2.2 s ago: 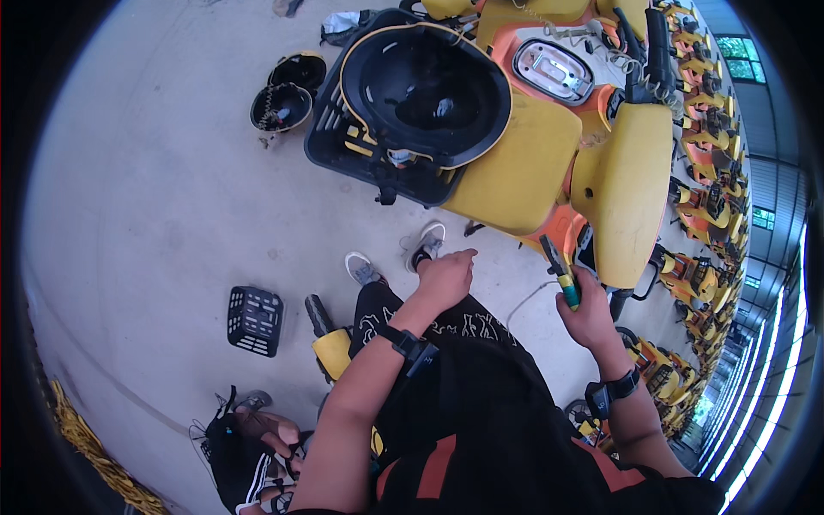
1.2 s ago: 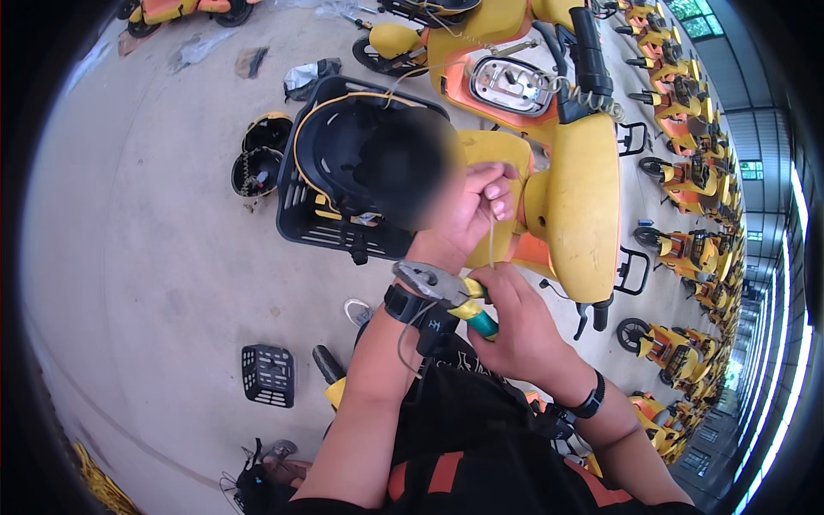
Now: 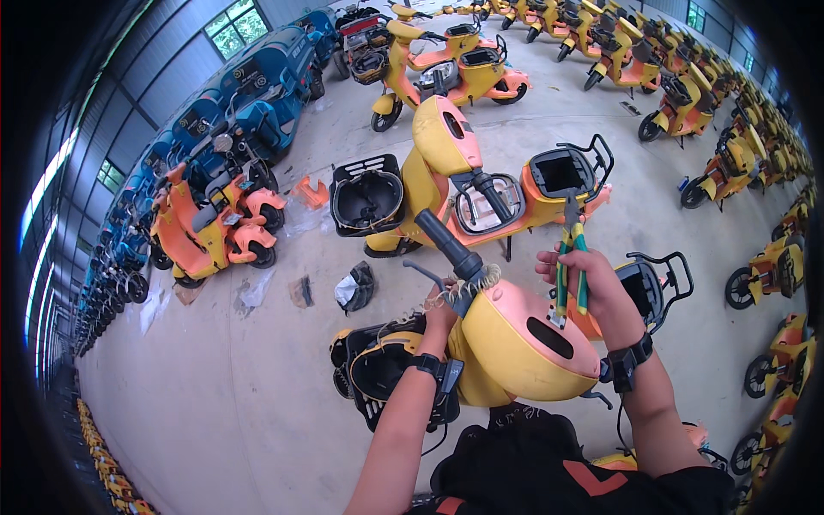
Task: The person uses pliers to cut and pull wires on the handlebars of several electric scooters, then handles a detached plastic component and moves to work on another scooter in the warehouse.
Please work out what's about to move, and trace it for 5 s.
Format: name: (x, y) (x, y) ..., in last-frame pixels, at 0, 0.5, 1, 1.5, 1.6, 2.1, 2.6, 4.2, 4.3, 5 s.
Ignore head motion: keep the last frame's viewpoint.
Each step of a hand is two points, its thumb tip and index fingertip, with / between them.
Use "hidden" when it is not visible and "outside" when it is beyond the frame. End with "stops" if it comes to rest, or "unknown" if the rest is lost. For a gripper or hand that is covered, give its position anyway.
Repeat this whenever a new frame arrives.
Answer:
green and yellow pliers: (572, 251) (505, 238) (610, 276) (463, 441) (402, 454) (290, 420) (323, 432) (351, 476) (348, 477) (334, 407)
yellow helmet with black lining: (386, 368) (386, 368) (397, 373) (341, 428) (302, 444) (243, 424) (289, 446) (316, 346) (315, 345) (315, 323)
beige coiled cord: (463, 291) (485, 291) (504, 348) (376, 423) (350, 427) (263, 432) (270, 422) hidden hidden hidden
left hand: (456, 288)/(454, 285) (497, 286)/(496, 271) (436, 340)/(419, 319) (280, 373)/(293, 392) (251, 382)/(264, 400) (240, 428)/(233, 425) (243, 422)/(255, 431) (295, 344)/(296, 343) (296, 344)/(297, 342) (300, 346)/(300, 350)
right hand: (563, 257)/(551, 250) (495, 238)/(489, 239) (621, 305)/(598, 260) (470, 455)/(452, 402) (410, 473)/(389, 417) (287, 423)/(283, 407) (313, 432)/(315, 432) (350, 465)/(351, 470) (345, 468)/(346, 472) (320, 413)/(334, 401)

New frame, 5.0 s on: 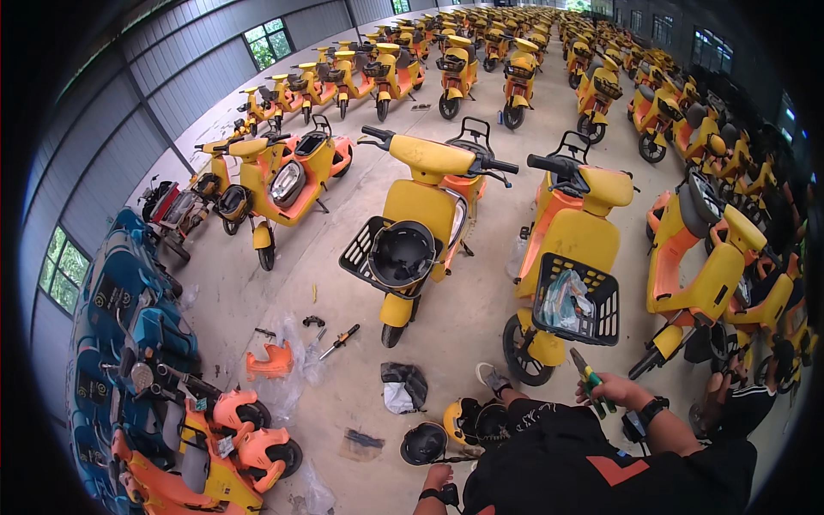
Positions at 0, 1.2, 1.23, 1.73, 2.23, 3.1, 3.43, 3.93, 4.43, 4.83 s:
green and yellow pliers: (590, 381) (545, 321) (544, 317) (525, 290) (518, 263) (489, 199) (490, 211) (473, 225) (469, 217) (467, 213)
left hand: (449, 466)/(452, 468) (502, 212)/(495, 205) (502, 214)/(494, 206) (448, 209)/(439, 206) (461, 213)/(451, 210) (460, 211)/(455, 211) (449, 212)/(447, 216) (450, 223)/(453, 231) (454, 223)/(455, 229) (461, 221)/(463, 225)
right hand: (593, 397)/(579, 386) (545, 331)/(535, 321) (544, 330)/(533, 320) (517, 296)/(513, 292) (510, 273)/(506, 265) (493, 215)/(478, 203) (503, 225)/(483, 221) (481, 238)/(474, 229) (474, 228)/(471, 217) (472, 227)/(469, 219)

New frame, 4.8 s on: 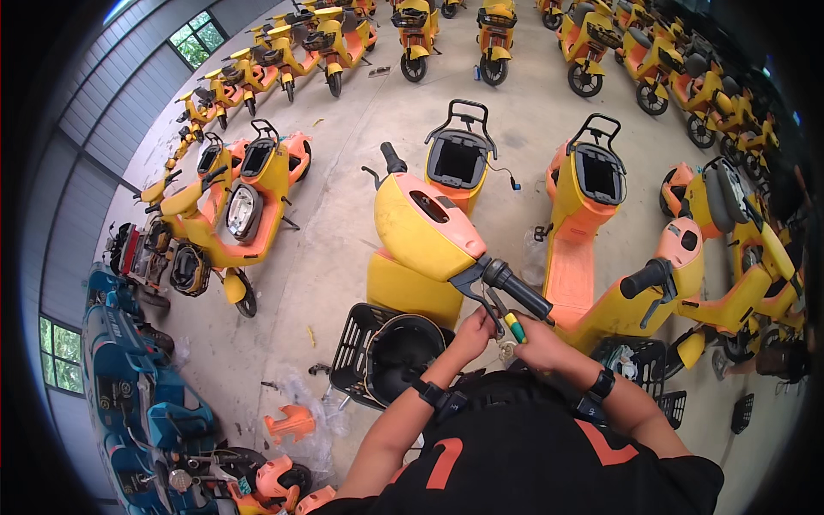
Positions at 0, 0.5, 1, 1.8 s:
left hand: (495, 317)/(498, 319) (488, 315)/(489, 320) (488, 314)/(486, 316) (507, 338)/(511, 329)
right hand: (519, 347)/(510, 323) (510, 339)/(501, 317) (507, 343)/(497, 331) (516, 333)/(519, 339)

